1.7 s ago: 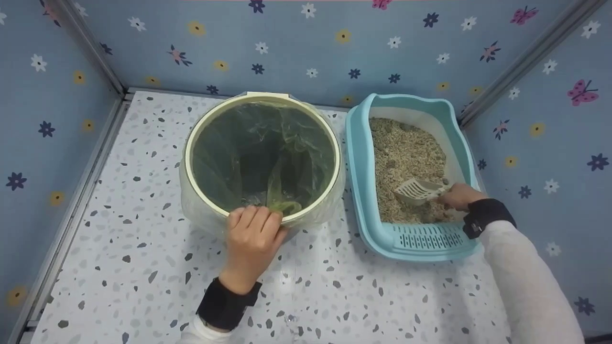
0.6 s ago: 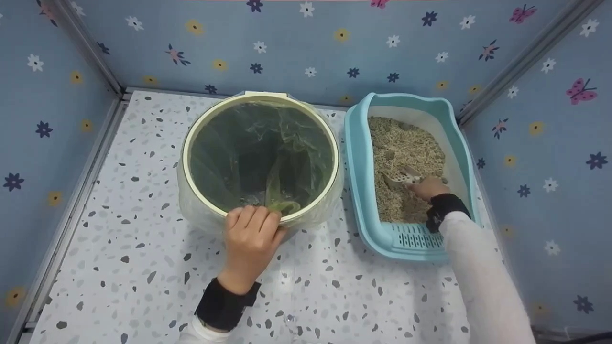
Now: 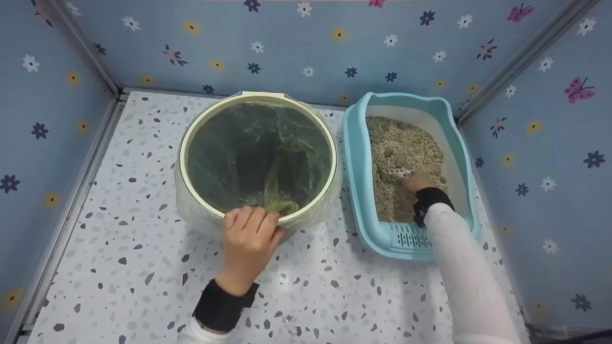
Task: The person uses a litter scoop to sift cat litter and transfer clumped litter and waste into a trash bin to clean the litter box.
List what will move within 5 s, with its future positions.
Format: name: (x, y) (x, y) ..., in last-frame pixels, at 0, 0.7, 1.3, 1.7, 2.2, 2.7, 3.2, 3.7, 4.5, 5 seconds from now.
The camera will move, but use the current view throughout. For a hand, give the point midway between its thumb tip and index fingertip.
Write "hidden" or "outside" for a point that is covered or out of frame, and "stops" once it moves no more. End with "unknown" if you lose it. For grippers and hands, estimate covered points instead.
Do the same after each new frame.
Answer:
white slotted litter scoop: (396, 173) (393, 167) (396, 152) (408, 142) (411, 142) (414, 143) (413, 147) (418, 151) (413, 154) (409, 158)
right hand: (395, 179) (392, 178) (397, 164) (407, 160) (408, 171) (409, 173) (413, 176) (417, 179) (417, 180) (413, 183)

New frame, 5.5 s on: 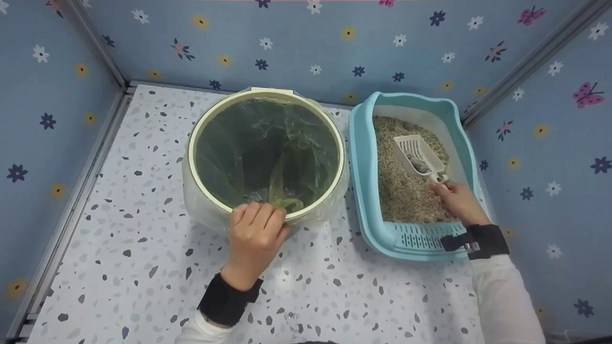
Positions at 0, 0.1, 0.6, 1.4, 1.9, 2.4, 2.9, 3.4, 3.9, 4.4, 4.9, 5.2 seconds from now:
white slotted litter scoop: (421, 158) (419, 157) (414, 145) (351, 123) (312, 130) (305, 139) (322, 132) (401, 110) (412, 141) (402, 158) (393, 164) (390, 162)
right hand: (425, 185) (425, 185) (426, 174) (384, 151) (353, 143) (352, 144) (375, 144) (428, 145) (424, 166) (411, 175) (398, 177) (394, 173)

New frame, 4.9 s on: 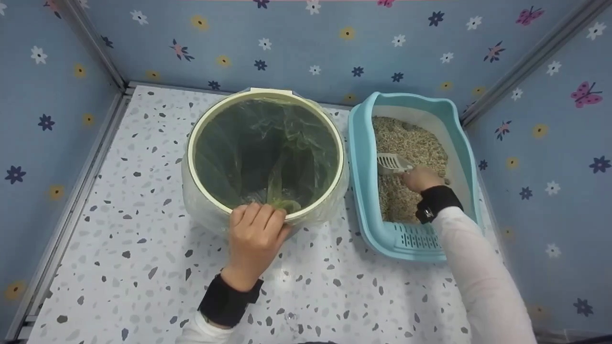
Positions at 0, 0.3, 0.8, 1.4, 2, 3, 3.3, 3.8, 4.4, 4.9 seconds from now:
white slotted litter scoop: (392, 164) (390, 162) (389, 158) (392, 156) (390, 152) (399, 136) (407, 134) (415, 135) (423, 138) (429, 141)
right hand: (398, 177) (393, 174) (392, 163) (391, 158) (384, 159) (392, 156) (402, 153) (410, 159) (413, 167) (421, 169)

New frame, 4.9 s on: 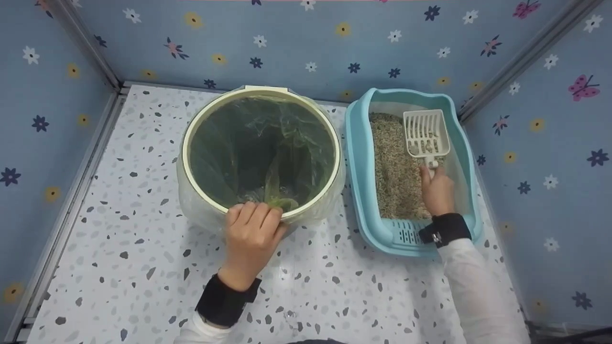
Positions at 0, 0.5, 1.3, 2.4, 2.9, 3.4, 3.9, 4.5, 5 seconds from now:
white slotted litter scoop: (427, 137) (422, 141) (423, 141) (341, 101) (307, 125) (296, 132) (334, 107) (425, 108) (444, 156)
left hand: (273, 209) (274, 209) (274, 209) (275, 209) (273, 209) (272, 209) (273, 208) (293, 219) (368, 252)
right hand: (418, 165) (423, 171) (429, 166) (381, 124) (354, 133) (349, 121) (393, 121) (444, 150) (449, 185)

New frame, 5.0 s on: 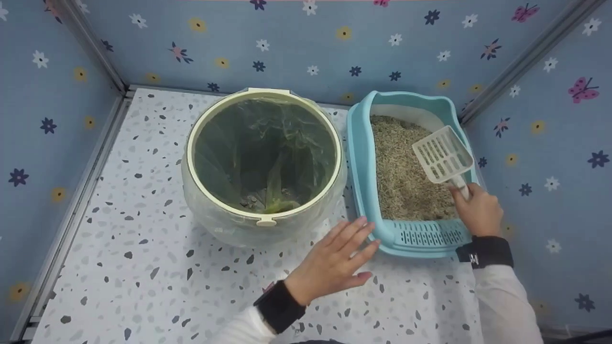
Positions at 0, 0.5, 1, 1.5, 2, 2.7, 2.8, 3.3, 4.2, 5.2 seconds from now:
white slotted litter scoop: (445, 158) (443, 173) (428, 182) (425, 187) (417, 194) (404, 197) (409, 190) (437, 156) (444, 153) (451, 153)
turquoise litter box: (413, 175) (413, 175) (412, 174) (411, 175) (408, 178) (403, 183) (403, 183) (403, 184) (403, 184) (406, 188)
left hand: (369, 252) (393, 248) (401, 229) (397, 228) (377, 236) (357, 230) (361, 234) (399, 254) (394, 245) (387, 257)
right hand: (450, 187) (447, 200) (442, 206) (438, 205) (426, 217) (411, 220) (417, 212) (452, 183) (456, 185) (460, 183)

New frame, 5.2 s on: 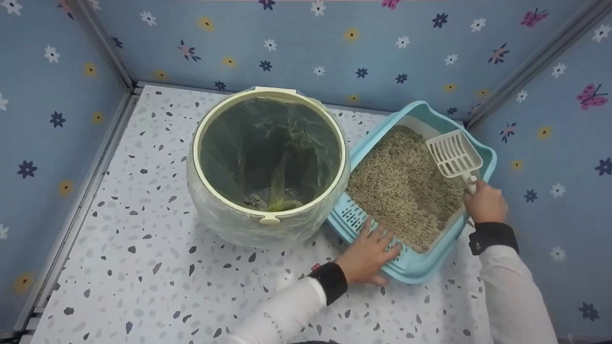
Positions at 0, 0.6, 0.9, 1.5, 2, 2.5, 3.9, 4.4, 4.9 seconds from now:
white slotted litter scoop: (456, 157) (461, 150) (463, 151) (471, 160) (471, 170) (471, 170) (479, 172) (474, 179) (468, 179)
left hand: (389, 260) (419, 269) (415, 269) (395, 265) (370, 258) (378, 253) (374, 231) (361, 228) (352, 245)
right hand: (464, 187) (467, 176) (468, 177) (471, 192) (466, 203) (468, 205) (481, 210) (472, 219) (468, 213)

